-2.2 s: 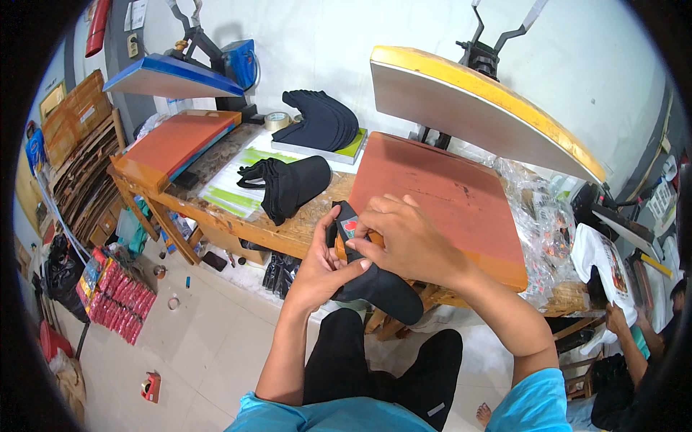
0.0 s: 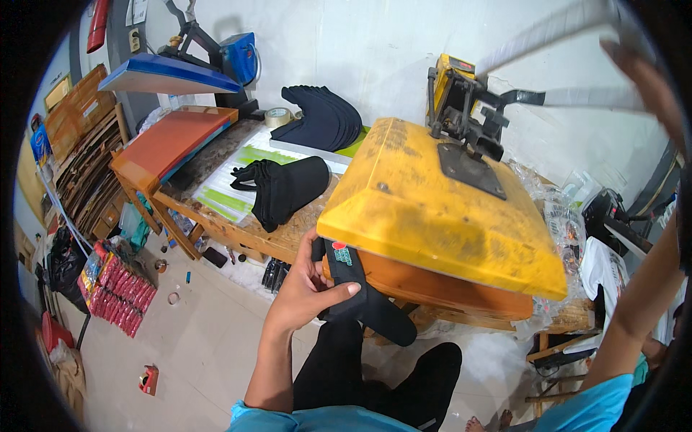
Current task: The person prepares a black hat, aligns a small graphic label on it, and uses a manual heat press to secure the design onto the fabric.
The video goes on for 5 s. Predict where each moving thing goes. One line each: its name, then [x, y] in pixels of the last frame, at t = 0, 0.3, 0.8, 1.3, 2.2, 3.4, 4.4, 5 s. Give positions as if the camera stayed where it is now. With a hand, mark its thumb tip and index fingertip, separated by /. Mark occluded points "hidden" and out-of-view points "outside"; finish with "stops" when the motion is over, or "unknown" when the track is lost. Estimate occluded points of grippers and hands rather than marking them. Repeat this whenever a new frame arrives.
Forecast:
black visor hat: [357, 294] [355, 301] [352, 305] [355, 303] [323, 302] [315, 304] [353, 306] [354, 305]
yellow heat press lid with handle: [443, 205] [432, 211] [435, 223] [426, 214] [482, 227] [471, 235] [426, 215] [423, 216]
left hand: [354, 288]/[323, 224] [353, 285]/[318, 222] [332, 295]/[288, 249] [331, 296]/[292, 260] [302, 265]/[266, 232] [295, 272]/[264, 247] [321, 271]/[279, 244] [323, 270]/[281, 241]
right hand: [610, 161]/[623, 95] [564, 240]/[579, 208] [547, 244]/[564, 219] [519, 253]/[540, 231] [463, 263]/[470, 264] [449, 276]/[449, 258] [469, 268]/[488, 261] [473, 265]/[489, 262]

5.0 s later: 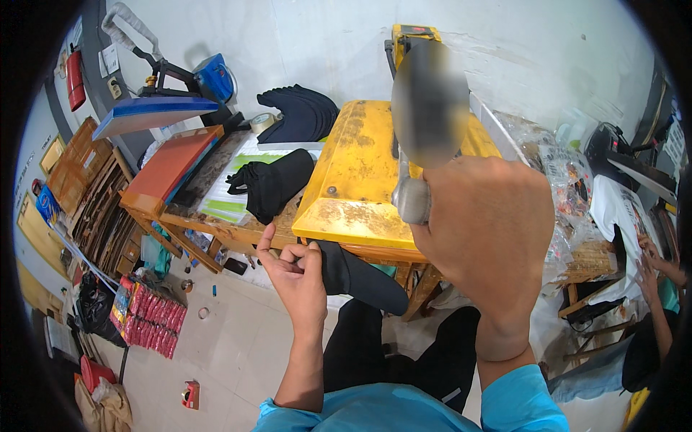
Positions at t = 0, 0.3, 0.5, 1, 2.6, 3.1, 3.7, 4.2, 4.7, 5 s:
black visor hat: [348, 273] [349, 273] [351, 273] [350, 273] [338, 266] [295, 304] [298, 321] [336, 342] [342, 339] [341, 337]
yellow heat press lid with handle: [389, 175] [389, 175] [390, 175] [389, 176] hidden hidden [486, 85] stops
left hand: [312, 244]/[273, 226] [314, 244]/[274, 226] [314, 244]/[274, 226] [314, 245]/[272, 227] [312, 244]/[274, 222] [287, 295]/[295, 284] [292, 334]/[303, 329] [331, 363]/[340, 361] [338, 344]/[341, 350] [334, 340]/[338, 346]

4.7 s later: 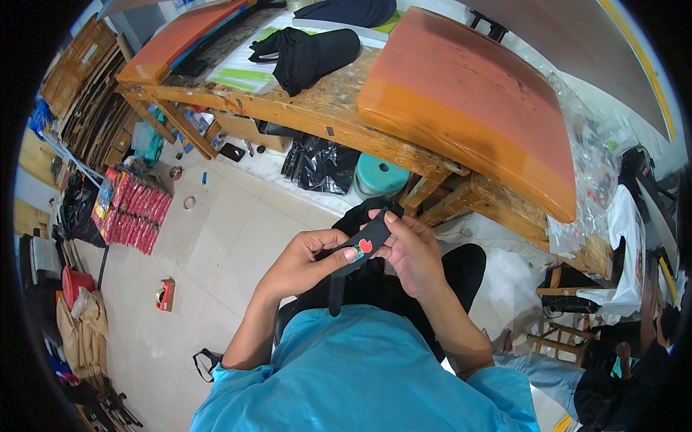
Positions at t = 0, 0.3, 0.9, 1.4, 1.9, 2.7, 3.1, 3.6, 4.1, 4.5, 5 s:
black visor hat: [359, 246] [357, 243] [360, 237] [352, 236] [331, 244] [330, 238] [326, 246] [326, 246] [357, 167] [387, 155] [391, 157]
left hand: [354, 251]/[354, 259] [350, 245]/[350, 254] [361, 238]/[355, 246] [338, 271]/[338, 261] [335, 237]/[326, 248] [329, 253]/[328, 249] [311, 217]/[320, 223] [297, 208]/[306, 205] [322, 99]/[326, 80] [366, 91]/[369, 78] [362, 97]/[362, 82]
right hand: [392, 215]/[372, 214] [389, 215]/[370, 213] [387, 213]/[369, 213] [388, 206]/[369, 207] [341, 270]/[336, 253] [351, 271]/[352, 260] [346, 278]/[349, 268] [354, 272]/[356, 256] [388, 220]/[413, 171] [425, 203]/[451, 162] [426, 203]/[451, 161]

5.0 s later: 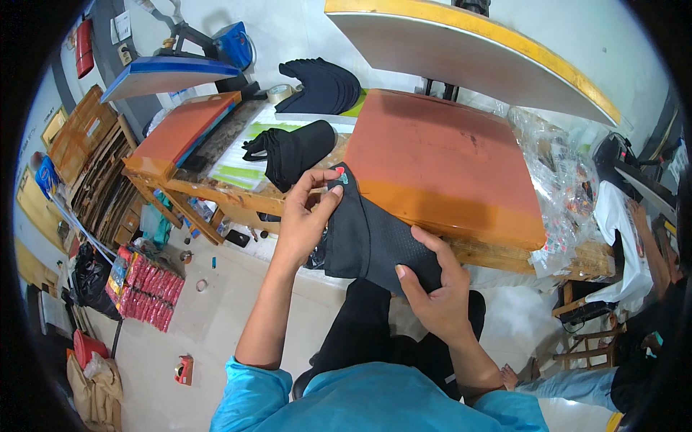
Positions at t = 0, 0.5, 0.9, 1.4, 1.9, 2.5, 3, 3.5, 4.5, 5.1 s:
black visor hat: [368, 238] [374, 239] [380, 235] [381, 231] [365, 231] [372, 245] [363, 238] [326, 264] [320, 241] [324, 171]
left hand: [338, 191]/[337, 177] [345, 213]/[340, 172] [346, 213]/[339, 168] [348, 213]/[334, 165] [350, 205]/[316, 161] [351, 202]/[330, 171] [338, 203]/[321, 180] [287, 225]/[267, 209] [321, 291]/[319, 274] [332, 166]/[321, 167]
right hand: [401, 270]/[415, 232] [408, 270]/[418, 232] [418, 265]/[426, 226] [420, 262]/[426, 227] [389, 239]/[397, 214] [395, 231]/[393, 216] [392, 238]/[365, 206] [368, 288]/[360, 238] [336, 239]/[339, 218] [350, 248]/[357, 209]

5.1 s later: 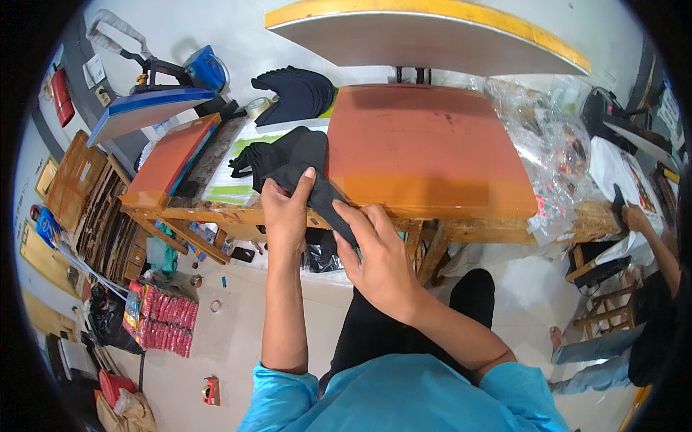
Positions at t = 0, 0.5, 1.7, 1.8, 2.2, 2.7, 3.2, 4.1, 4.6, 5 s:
black visor hat: [303, 175] [301, 159] [310, 170] [312, 169] [312, 169] [313, 170] [318, 169] [309, 177] stops
left hand: [311, 168]/[302, 172] [315, 166]/[302, 169] [347, 212]/[312, 171] [348, 215]/[312, 171] [342, 207]/[309, 170] [340, 207]/[307, 171] [331, 206]/[304, 167] stops
right hand: [338, 245]/[339, 206] [351, 222]/[326, 189] [364, 233]/[344, 201] [361, 237]/[348, 205] [355, 237]/[353, 210] [352, 235]/[351, 208] [355, 245]/[361, 218] [581, 232]/[582, 230] [522, 241]/[529, 230] [563, 225]/[563, 226]

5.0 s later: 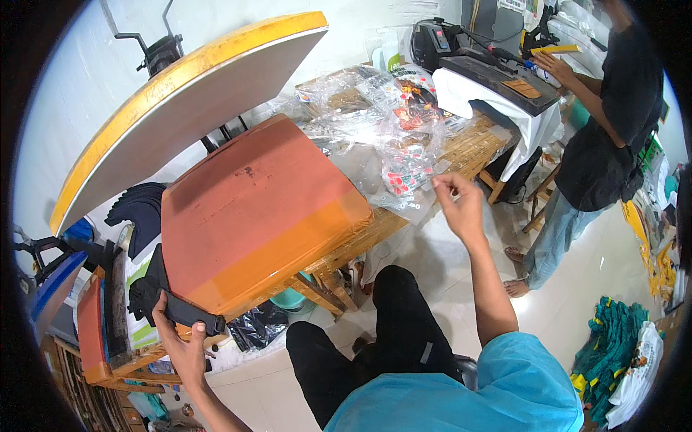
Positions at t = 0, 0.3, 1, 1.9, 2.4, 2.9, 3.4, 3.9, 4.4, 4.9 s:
small graphic label strip: hidden hidden hidden [259, 262] [201, 301] [191, 307] [188, 307] [181, 299] [193, 306] [188, 306]
left hand: [202, 319]/[164, 294] [201, 319]/[162, 295] [200, 320]/[163, 295] [221, 314]/[172, 293] [226, 314]/[176, 293] [227, 316]/[177, 293] [227, 315]/[179, 293] [226, 315]/[173, 291] stops
right hand: [434, 185]/[436, 185] [437, 196]/[433, 198] [430, 216]/[421, 203] [272, 245]/[261, 240] [187, 292]/[177, 290] [207, 310]/[177, 297] [197, 307]/[168, 305] [187, 295]/[186, 289] [195, 302]/[195, 291] [198, 316]/[181, 289]

